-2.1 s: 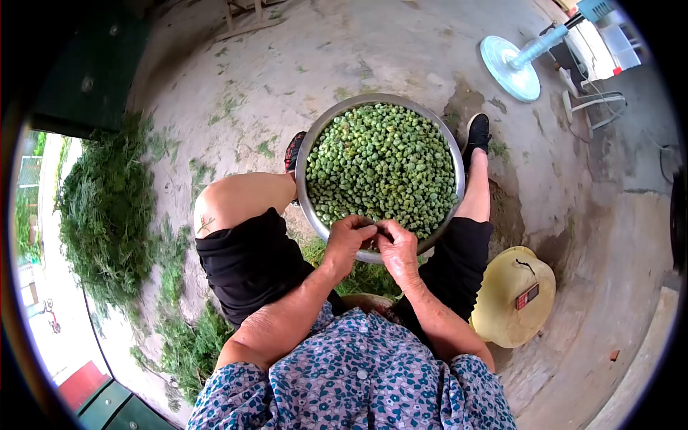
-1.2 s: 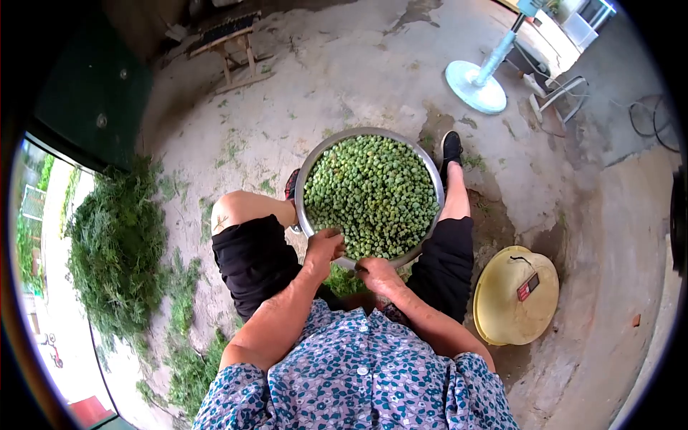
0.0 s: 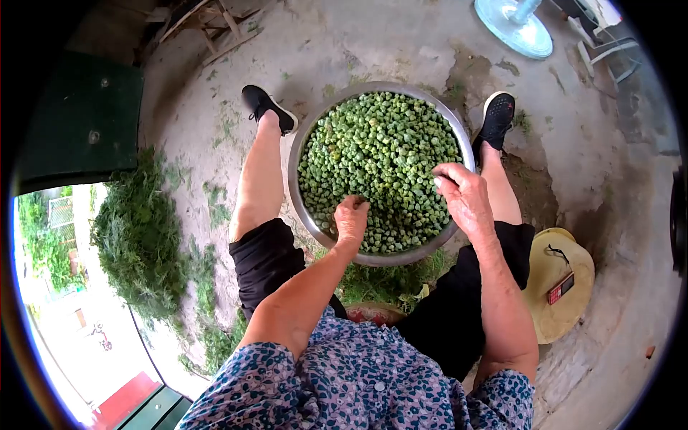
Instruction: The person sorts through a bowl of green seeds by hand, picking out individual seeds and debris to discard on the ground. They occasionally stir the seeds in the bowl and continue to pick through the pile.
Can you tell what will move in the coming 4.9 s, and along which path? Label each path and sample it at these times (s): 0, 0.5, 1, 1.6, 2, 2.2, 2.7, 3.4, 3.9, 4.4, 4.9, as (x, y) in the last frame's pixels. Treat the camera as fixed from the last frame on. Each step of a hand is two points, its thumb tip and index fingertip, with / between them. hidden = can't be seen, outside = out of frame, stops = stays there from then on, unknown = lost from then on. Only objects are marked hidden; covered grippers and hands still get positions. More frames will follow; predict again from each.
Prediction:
left hand: (364, 204)/(362, 200) (379, 197)/(368, 190) (372, 206)/(372, 207) (381, 222)/(382, 225) (397, 280)/(397, 271) (404, 273)/(404, 265) (387, 174)/(382, 179) (385, 209)/(386, 209) (376, 218)/(377, 222) (351, 239)/(349, 229) (332, 218)/(329, 211)
right hand: (439, 180)/(438, 173) (445, 168)/(445, 160) (451, 161)/(446, 154) (389, 223)/(390, 217) (395, 215)/(392, 205) (399, 205)/(397, 201) (414, 189)/(412, 184) (396, 206)/(387, 196) (385, 215)/(383, 210) (406, 209)/(406, 199) (380, 209)/(382, 200)

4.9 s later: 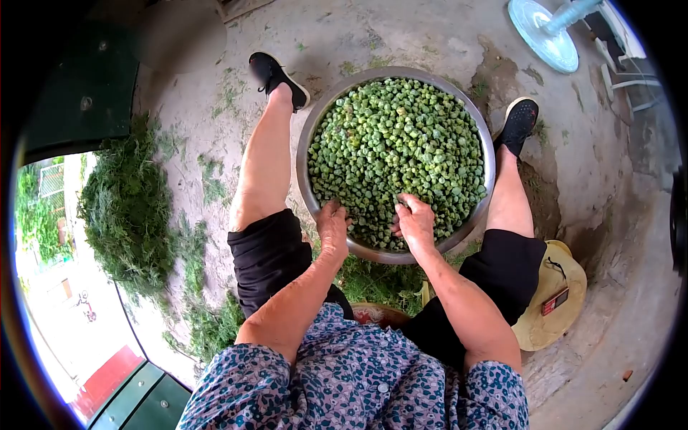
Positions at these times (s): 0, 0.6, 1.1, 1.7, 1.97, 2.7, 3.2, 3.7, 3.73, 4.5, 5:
left hand: (342, 209)/(339, 200) (363, 208)/(360, 188) (375, 224)/(379, 220) (362, 238)/(361, 233) (369, 252)/(377, 232) (275, 117)/(287, 102) (270, 44)/(281, 36) (289, 27)/(299, 22) (289, 27)/(299, 22) (274, 21)/(284, 18) (351, 75)/(366, 66)
right hand: (397, 206)/(399, 196) (393, 185)/(396, 183) (390, 222)/(390, 222) (399, 258)/(401, 256) (375, 283)/(375, 279) (371, 279)/(367, 270) (347, 230)/(347, 230) (374, 219)/(370, 214) (379, 218)/(375, 212) (369, 188)/(375, 184) (395, 177)/(392, 179)

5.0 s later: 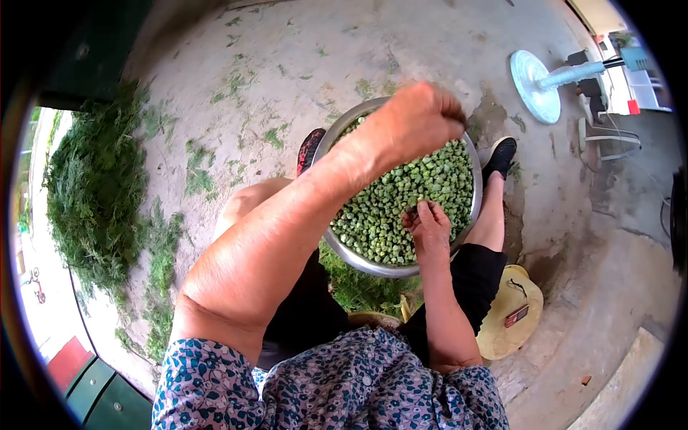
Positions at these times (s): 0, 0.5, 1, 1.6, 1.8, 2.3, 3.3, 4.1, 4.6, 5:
green seed with sprig: (420, 201) (454, 209) (469, 218) (477, 207) (459, 220) hidden hidden hidden hidden hidden
left hand: (463, 129)/(465, 122) (454, 213)/(450, 208) (467, 194)/(465, 193) (473, 209)/(467, 211) (458, 218)/(457, 213) (448, 213)/(455, 209) (456, 176)/(459, 167) (459, 136)/(456, 123) (439, 89)/(436, 80) (438, 85)/(434, 80)
right hand: (423, 202)/(418, 204) (451, 207)/(444, 206) (482, 219)/(474, 217) (484, 204)/(473, 205) (462, 221)/(458, 221) (383, 281)/(377, 277) (426, 218)/(423, 217) (340, 275)/(335, 271) (331, 200)/(329, 191) (379, 215)/(369, 209)

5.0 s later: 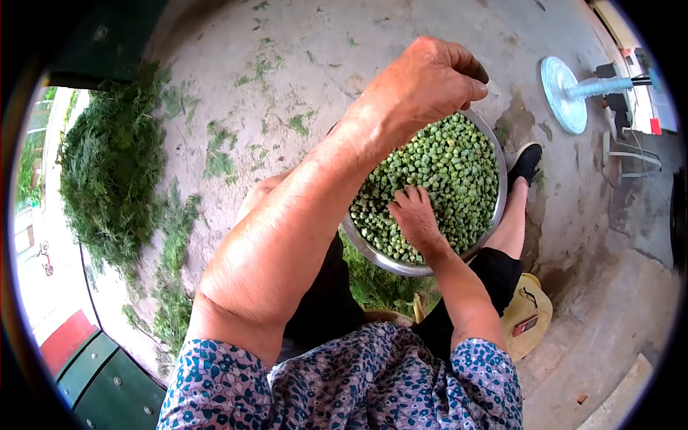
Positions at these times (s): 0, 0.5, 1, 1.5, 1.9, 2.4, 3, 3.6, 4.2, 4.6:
green seed: hidden hidden hidden hidden hidden hidden hidden hidden (445, 223) (459, 283)
left hand: (484, 89)/(479, 82) (480, 90)/(478, 83) (481, 96)/(481, 84) (484, 98)/(477, 85) (483, 98)/(479, 83) (470, 157)/(473, 140) (452, 126)/(451, 114) (444, 111)/(444, 98) (451, 162)/(452, 143) (457, 296)/(455, 277)
right hand: (403, 212)/(393, 206) (440, 211)/(434, 200) (395, 206)/(399, 193) (396, 199)/(399, 200) (398, 196)/(399, 197) (423, 229)/(421, 229) (402, 255)/(400, 254) (421, 204)/(428, 195) (440, 225)/(441, 224) (455, 285)/(459, 282)

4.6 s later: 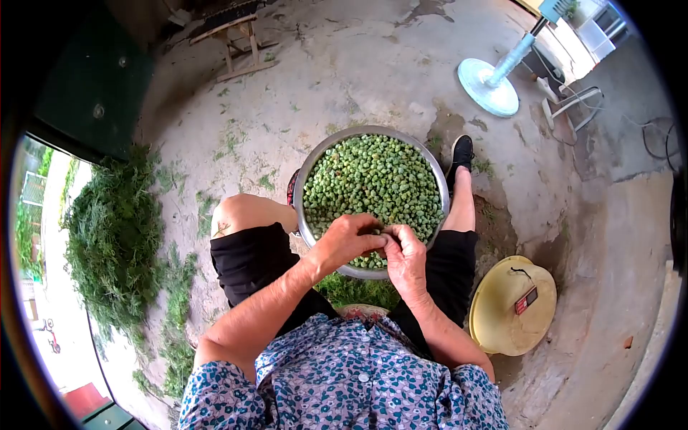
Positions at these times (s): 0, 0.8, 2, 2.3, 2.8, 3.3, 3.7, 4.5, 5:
left hand: (381, 240)/(380, 231) (334, 259)/(338, 251) (322, 247)/(323, 242) (325, 239)/(327, 235) (325, 232)/(325, 233) (336, 224)/(332, 223) (337, 209)/(331, 212) (334, 205)/(338, 210) (336, 201)/(347, 205)
right hand: (383, 238)/(386, 235) (364, 280)/(362, 278) (343, 257)/(347, 254) (349, 250)/(351, 251) (369, 258)/(366, 257) (367, 239)/(375, 239) (373, 222)/(367, 220) (374, 213)/(371, 215) (375, 207)/(368, 208)

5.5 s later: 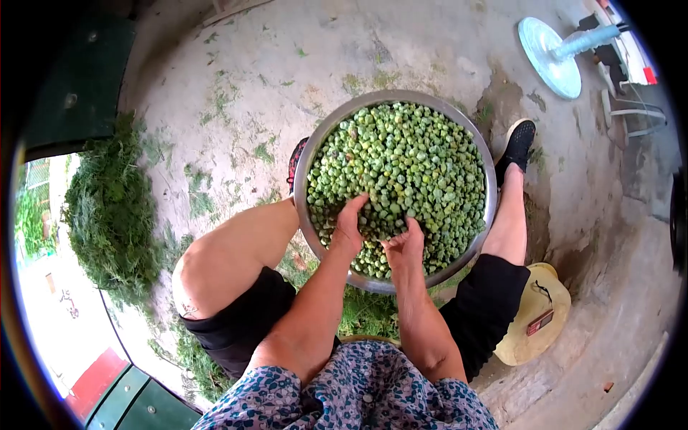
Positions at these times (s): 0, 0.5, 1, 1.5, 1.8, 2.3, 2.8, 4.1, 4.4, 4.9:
handful of green seeds: (383, 223) (389, 222) (403, 220) hidden hidden hidden hidden hidden hidden hidden
green seed with sprig: hidden hidden hidden hidden hidden hidden (382, 234) (414, 265) hidden hidden
left hand: (362, 193)/(373, 195) (377, 200)/(384, 194) (391, 226)/(410, 200) (401, 248)/(410, 225) (386, 231)/(396, 201) (359, 164)/(372, 126) (350, 134)/(364, 104) (383, 269)/(395, 257) (358, 255)/(370, 254) (365, 231)/(374, 220)
right hand: (409, 214)/(397, 210) (412, 213)/(401, 208) (417, 236)/(413, 204) (429, 245)/(416, 232) (427, 238)/(419, 225) (380, 238)/(376, 237) (383, 234)/(382, 229) (418, 275)/(416, 259) (381, 297)/(378, 295) (396, 263)/(404, 238)

